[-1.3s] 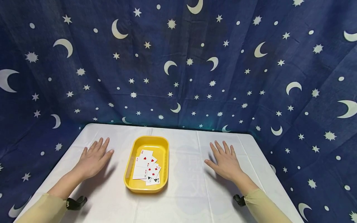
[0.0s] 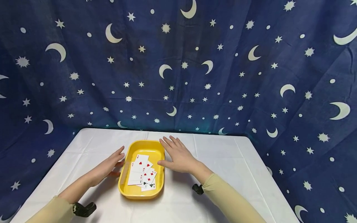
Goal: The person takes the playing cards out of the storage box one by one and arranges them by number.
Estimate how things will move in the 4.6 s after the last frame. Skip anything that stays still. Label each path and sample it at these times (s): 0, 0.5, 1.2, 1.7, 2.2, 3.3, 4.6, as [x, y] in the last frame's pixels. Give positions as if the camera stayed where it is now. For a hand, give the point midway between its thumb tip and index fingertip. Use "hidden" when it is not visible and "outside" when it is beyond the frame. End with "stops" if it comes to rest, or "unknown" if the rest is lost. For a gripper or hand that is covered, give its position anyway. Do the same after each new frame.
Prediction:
ace of hearts playing card: [141, 163] [141, 163] [141, 163] [140, 162] [140, 162] [143, 159] [189, 154]
right hand: [159, 151] [147, 155] [140, 161] [141, 164] [143, 166] [145, 161] [191, 155]

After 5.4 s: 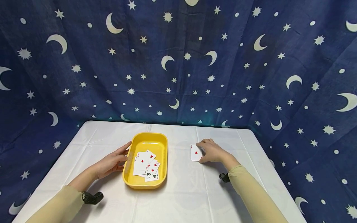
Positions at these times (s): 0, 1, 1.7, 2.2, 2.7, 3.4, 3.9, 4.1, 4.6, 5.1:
right hand: [198, 154] [198, 154] [198, 154] [199, 149] [191, 145] [167, 145] [153, 149] [149, 151] [145, 160] [145, 163]

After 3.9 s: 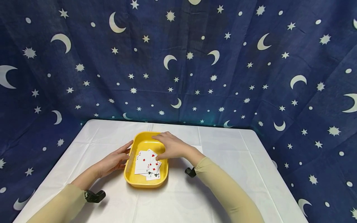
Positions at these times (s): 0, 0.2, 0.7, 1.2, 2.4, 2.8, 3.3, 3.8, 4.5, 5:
ace of diamonds playing card: [144, 160] [144, 160] [144, 160] [144, 160] [144, 161] [144, 160] [146, 156] [154, 149] [179, 143] [199, 145]
right hand: [154, 149] [151, 151] [147, 159] [147, 162] [147, 163] [147, 163] [149, 159] [158, 151] [183, 144] [203, 146]

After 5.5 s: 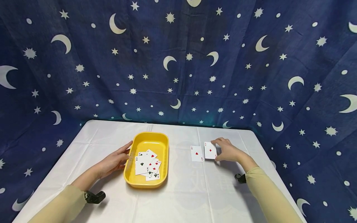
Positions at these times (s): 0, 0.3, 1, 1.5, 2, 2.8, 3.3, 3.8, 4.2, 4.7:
right hand: [214, 151] [216, 154] [216, 156] [216, 156] [216, 156] [217, 149] [207, 143] [181, 143] [163, 147] [151, 156]

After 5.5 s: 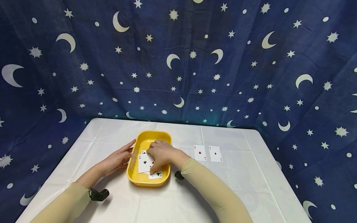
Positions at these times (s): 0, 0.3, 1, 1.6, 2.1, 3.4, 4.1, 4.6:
ace of clubs playing card: [145, 162] [145, 162] [145, 162] [147, 159] [151, 154] [189, 146] [213, 150] [225, 153]
right hand: [149, 164] [148, 165] [148, 164] [150, 161] [154, 156] [193, 148] [217, 152] [229, 155]

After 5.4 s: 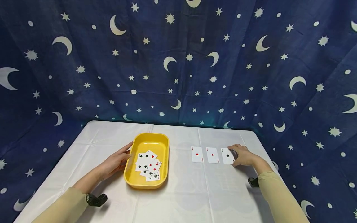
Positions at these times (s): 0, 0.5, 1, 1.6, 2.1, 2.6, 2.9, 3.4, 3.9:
right hand: [232, 158] [232, 158] [232, 159] [232, 158] [233, 152] [221, 146] [212, 145] [190, 147] [163, 150]

